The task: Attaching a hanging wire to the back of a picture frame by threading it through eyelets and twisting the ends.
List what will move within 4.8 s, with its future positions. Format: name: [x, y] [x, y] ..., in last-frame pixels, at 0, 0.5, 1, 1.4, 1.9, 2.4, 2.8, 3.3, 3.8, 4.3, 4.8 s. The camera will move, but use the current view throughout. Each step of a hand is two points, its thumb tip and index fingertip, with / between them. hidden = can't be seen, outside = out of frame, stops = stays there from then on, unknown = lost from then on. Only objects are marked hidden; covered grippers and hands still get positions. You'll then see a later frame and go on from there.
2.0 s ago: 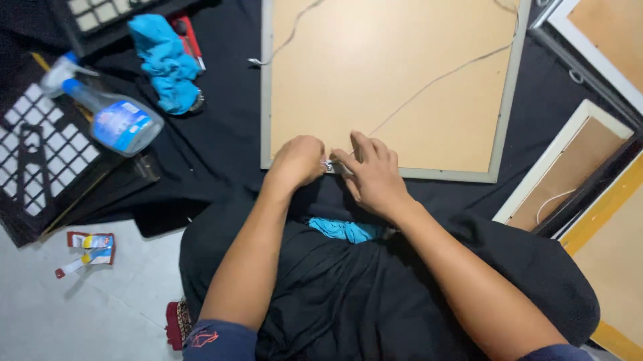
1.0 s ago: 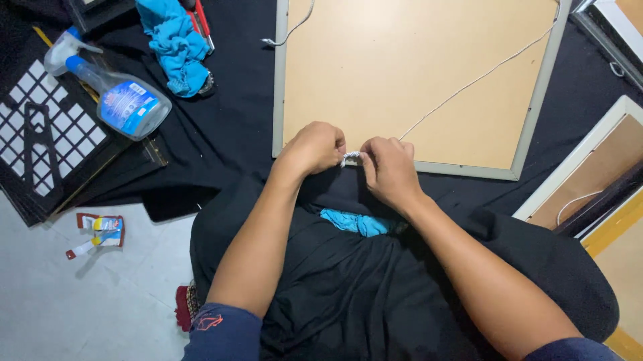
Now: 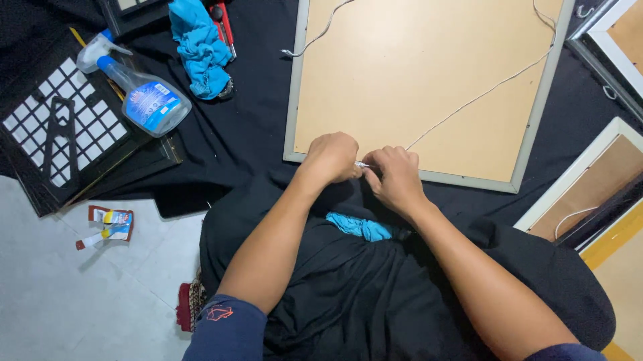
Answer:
white hanging cord: [478, 97] [475, 97] [476, 99] [480, 96] [480, 96] [477, 98] [478, 98] [479, 101] [486, 93] [494, 95] [488, 94]
left hand: [354, 170]/[347, 163] [351, 169]/[347, 154] [349, 167]/[341, 156] [345, 153]/[339, 154] [347, 158]/[345, 161] [348, 157]/[344, 158] [348, 156]/[342, 160] [353, 159]/[346, 161] [359, 167]/[354, 163] [363, 172]/[357, 169] [352, 165]/[345, 162]

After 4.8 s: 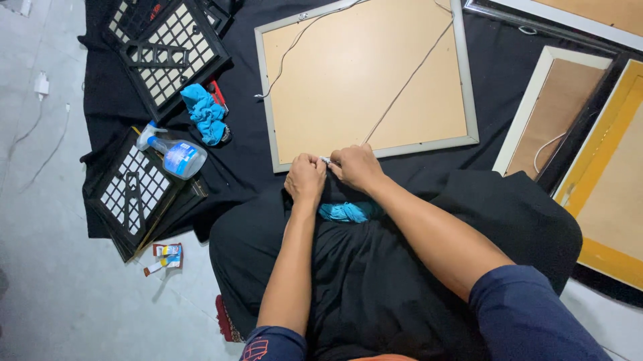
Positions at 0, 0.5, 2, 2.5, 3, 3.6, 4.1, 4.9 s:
left hand: [318, 164]/[315, 164] [321, 161]/[318, 162] [318, 158]/[318, 158] [319, 156]/[317, 160] [316, 158]/[316, 162] [317, 161]/[317, 164] [326, 171]/[326, 174] [320, 157]/[324, 156]
right hand: [333, 166]/[334, 163] [331, 162]/[333, 164] [335, 155]/[335, 153] [333, 157]/[334, 154] [333, 162]/[335, 155] [336, 163]/[338, 159] [336, 160]/[341, 157] [345, 142]/[352, 148]

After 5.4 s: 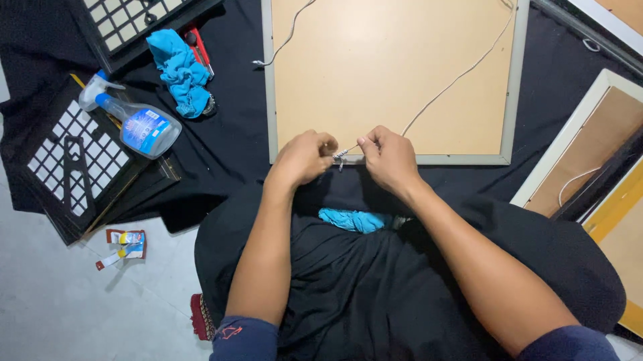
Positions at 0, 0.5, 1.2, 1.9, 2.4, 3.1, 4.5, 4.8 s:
left hand: [330, 161]/[333, 152] [336, 168]/[335, 166] [336, 160]/[337, 157] [337, 160]/[341, 154] [343, 167]/[335, 165] [346, 167]/[337, 165] [363, 157]/[361, 155] [344, 159]/[349, 154]

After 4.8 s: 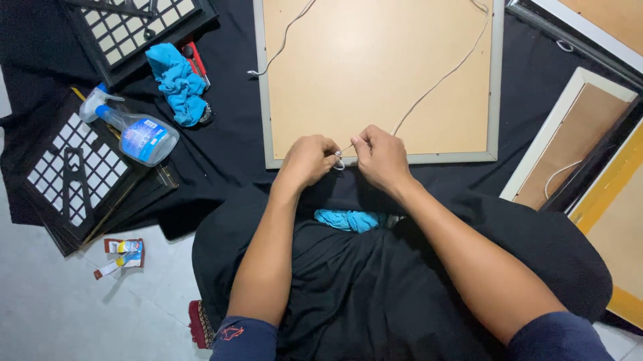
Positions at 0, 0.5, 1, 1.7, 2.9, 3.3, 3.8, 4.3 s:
white hanging cord: [440, 81] [443, 80] [442, 82] [444, 80] [445, 79] [447, 80] [446, 83] [464, 58]
left hand: [333, 161]/[337, 156] [337, 173]/[337, 174] [339, 159]/[342, 150] [350, 155]/[349, 156] [332, 156]/[331, 143] [338, 159]/[329, 160] [337, 156]/[337, 154] [281, 137]/[297, 136]
right hand: [356, 141]/[360, 149] [356, 142]/[360, 149] [357, 140]/[361, 147] [361, 136]/[365, 145] [363, 133]/[367, 142] [361, 133]/[366, 142] [373, 121]/[375, 133] [577, 33]/[547, 34]

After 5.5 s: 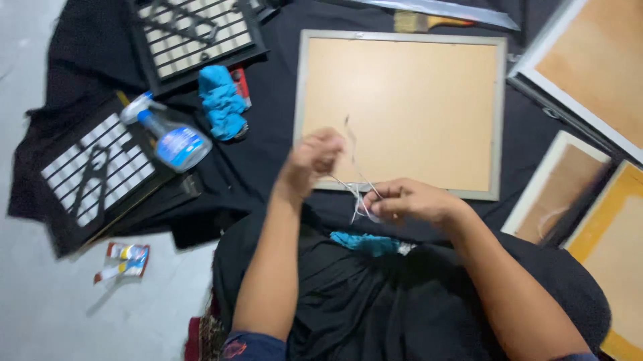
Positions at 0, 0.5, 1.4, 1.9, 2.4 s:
white hanging cord: [359, 191] outside [607, 188] stops
grey picture frame with tan backing: [400, 113] [400, 113] [385, 124] [377, 127] [373, 128]
left hand: [337, 144]/[346, 145] [323, 137]/[308, 122] [295, 163]/[262, 158] [286, 180]/[261, 172] [295, 171]/[259, 163]
right hand: [378, 206]/[366, 205] outside [496, 167]/[502, 162] [467, 167]/[475, 163] [470, 164]/[487, 162]

